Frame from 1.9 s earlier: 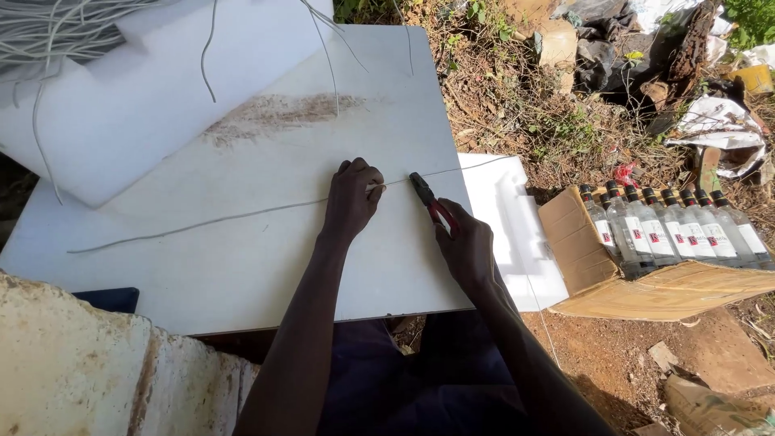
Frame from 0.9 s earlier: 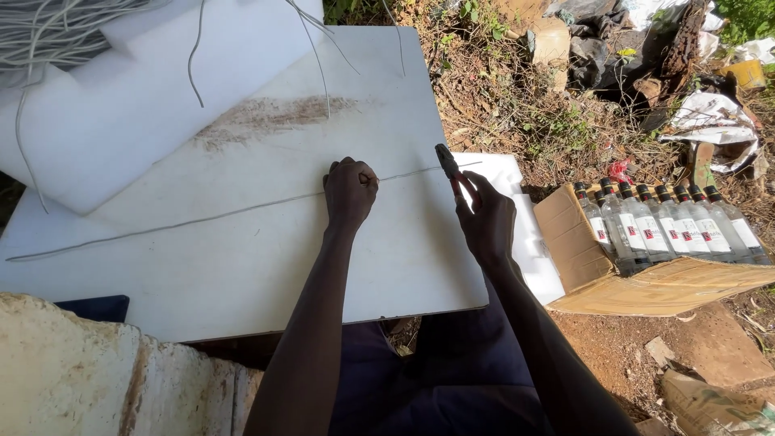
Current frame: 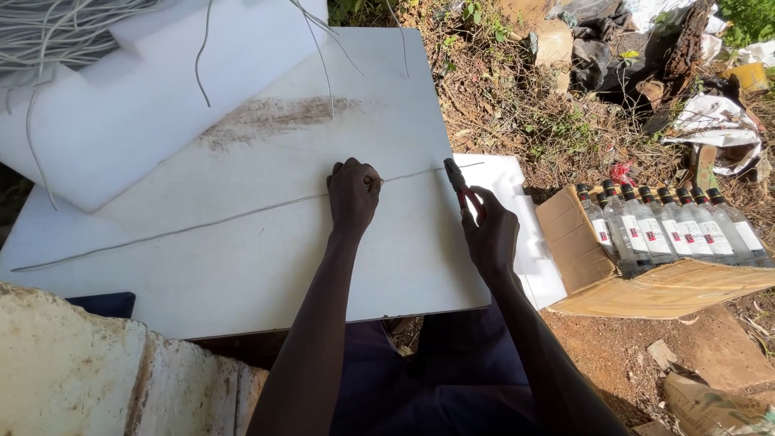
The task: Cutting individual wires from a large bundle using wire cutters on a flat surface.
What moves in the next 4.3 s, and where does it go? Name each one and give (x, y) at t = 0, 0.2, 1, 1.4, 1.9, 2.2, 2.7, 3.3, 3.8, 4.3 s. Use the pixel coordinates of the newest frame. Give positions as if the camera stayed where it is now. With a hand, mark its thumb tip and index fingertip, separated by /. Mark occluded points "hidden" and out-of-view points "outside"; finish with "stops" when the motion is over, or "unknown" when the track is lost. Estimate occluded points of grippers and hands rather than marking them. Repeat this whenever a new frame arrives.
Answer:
red-handled wire cutters: (460, 188) (462, 184) (456, 194) (458, 190) (460, 188) (458, 180) (452, 188) (443, 203) (434, 206) (423, 205)
single long grey wire: (249, 213) (250, 210) (249, 216) (248, 215) (249, 212) (248, 212) (244, 219) (242, 217) (244, 218) (223, 213)
left hand: (376, 184)/(377, 183) (377, 185)/(377, 184) (402, 187)/(408, 184) (404, 183)/(408, 183) (403, 178)/(407, 181) (404, 177)/(405, 183) (402, 179)/(404, 186) (406, 182)/(409, 178) (405, 181)/(410, 176) (380, 172)/(380, 175)
right hand: (467, 212)/(471, 192) (467, 209)/(471, 187) (463, 219)/(463, 198) (465, 213)/(467, 193) (467, 211)/(470, 191) (463, 206)/(463, 180) (459, 211)/(455, 187) (456, 221)/(453, 207) (448, 218)/(446, 211) (422, 227)/(437, 208)

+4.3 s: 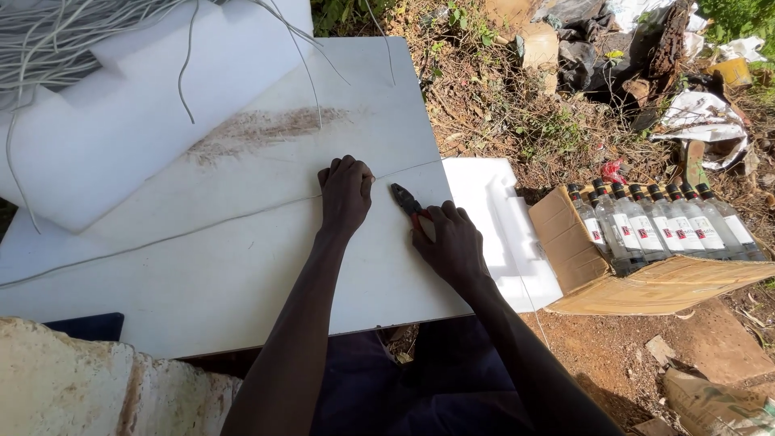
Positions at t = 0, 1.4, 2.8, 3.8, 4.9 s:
red-handled wire cutters: (413, 210) (459, 193) (443, 176) (457, 186) (451, 189)
left hand: (369, 178)/(369, 181) (353, 183)/(357, 186) (412, 208)/(394, 181) (410, 209)/(394, 181) (402, 209)/(397, 184)
right hand: (412, 232)/(427, 212) (467, 197)/(455, 196) (453, 211)/(451, 171) (463, 217)/(463, 181) (461, 221)/(457, 183)

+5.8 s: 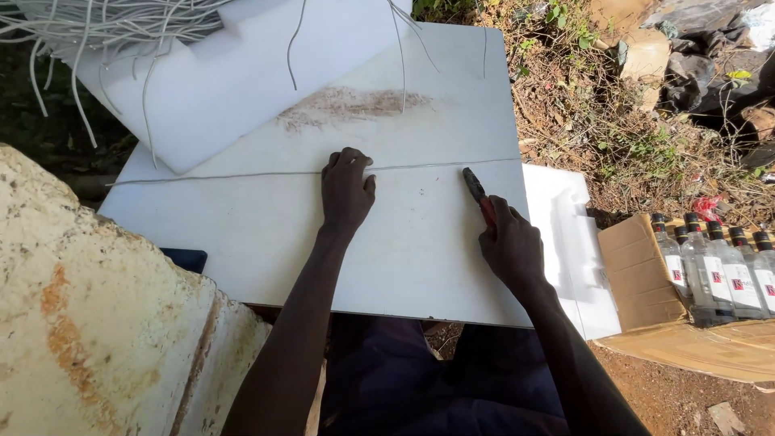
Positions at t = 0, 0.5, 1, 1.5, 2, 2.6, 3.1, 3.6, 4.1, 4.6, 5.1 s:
red-handled wire cutters: (481, 197) (462, 204) (461, 205) (463, 206) (473, 204) (485, 205) (480, 209) (526, 216) (521, 195) (518, 189) (518, 180)
single long grey wire: (310, 172) (365, 182) (397, 205) (414, 128) (211, 146) (264, 179) (279, 192) stops
left hand: (370, 179)/(369, 165) (420, 156)/(424, 154) (409, 204)/(406, 199) (424, 105)/(430, 106) (223, 146)/(241, 147) (316, 174)/(324, 175) (439, 183)/(442, 174) (446, 182)/(451, 177) stops
right hand: (491, 233)/(490, 202) (462, 235)/(474, 208) (460, 238)/(473, 213) (462, 238)/(477, 213) (464, 232)/(484, 214) (480, 231)/(500, 217) (458, 240)/(486, 222) (531, 225)/(516, 220) (517, 225)/(522, 190) (521, 223)/(524, 184) (519, 215)/(523, 171)

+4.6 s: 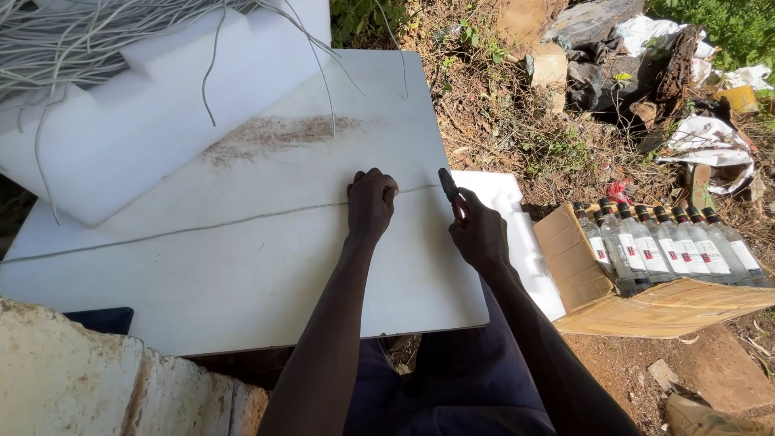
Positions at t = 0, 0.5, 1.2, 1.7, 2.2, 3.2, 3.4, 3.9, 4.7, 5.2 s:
red-handled wire cutters: (454, 196) (452, 188) (450, 180) (449, 197) (445, 200) (471, 193) (466, 193) (429, 192) (429, 200) (441, 206)
left hand: (390, 193)/(395, 194) (391, 194)/(393, 197) (391, 194)/(393, 196) (391, 194)/(393, 196) (394, 192)/(396, 198) (393, 198)/(391, 193) (385, 200)/(387, 198) (385, 194)/(389, 198) (384, 194)/(388, 196) (379, 198)/(381, 202)
right hand: (461, 227)/(459, 191) (458, 220)/(455, 179) (458, 211)/(455, 173) (458, 225)/(452, 188) (456, 226)/(448, 187) (474, 225)/(475, 187) (468, 224)/(469, 184) (441, 223)/(436, 185) (440, 227)/(435, 192) (451, 234)/(448, 199)

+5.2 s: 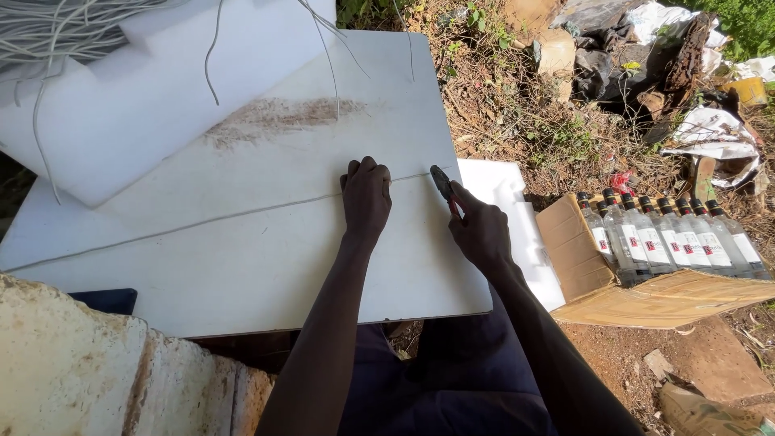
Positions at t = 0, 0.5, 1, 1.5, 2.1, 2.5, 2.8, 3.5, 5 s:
red-handled wire cutters: (447, 193) (432, 186) (466, 186) (460, 186) (454, 189) (452, 184) (448, 187) (452, 186) (434, 187)
single long grey wire: (222, 217) (221, 215) (239, 229) (247, 226) stops
left hand: (384, 183)/(386, 187) (384, 182)/(387, 186) (388, 181)/(387, 178) (384, 189)/(384, 189) (383, 195)/(386, 193) (382, 195)/(386, 193) (381, 193)/(385, 192) (382, 193)/(385, 192) (366, 197)/(369, 198)
right hand: (457, 221)/(454, 186) (444, 212)/(435, 178) (470, 210)/(471, 179) (468, 213)/(468, 181) (463, 215)/(462, 181) (462, 212)/(459, 176) (460, 211)/(450, 179) (461, 211)/(455, 176) (447, 218)/(443, 182)

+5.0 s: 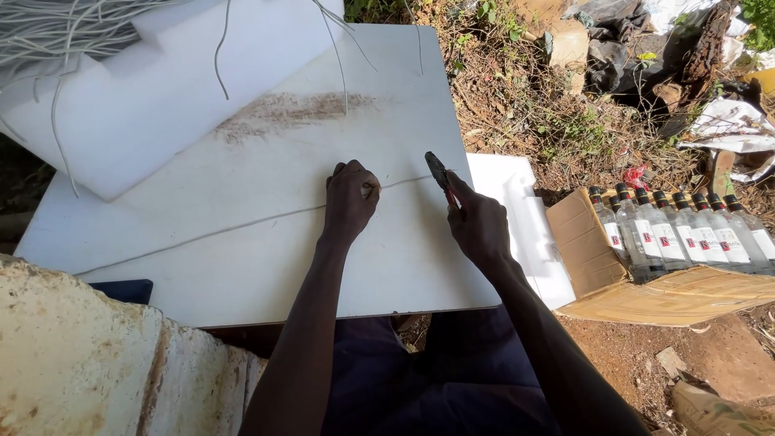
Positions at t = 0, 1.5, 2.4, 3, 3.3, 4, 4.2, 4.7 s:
red-handled wire cutters: (442, 180) (420, 198) (427, 189) (404, 193) (403, 193) (404, 178) (406, 182) (381, 189)
single long grey wire: (258, 220) (257, 216) (263, 213) (259, 210) (262, 208) (270, 209) stops
left hand: (374, 191)/(377, 192) (362, 199)/(362, 196) (343, 193)/(345, 194) (346, 190)/(347, 191) (344, 187)/(346, 190) stops
right hand: (455, 211)/(451, 176) (438, 223)/(424, 189) (441, 217)/(435, 182) (418, 220)/(409, 184) (418, 220)/(409, 184) (419, 205)/(409, 169) (422, 208)/(413, 174) (400, 213)/(382, 182)

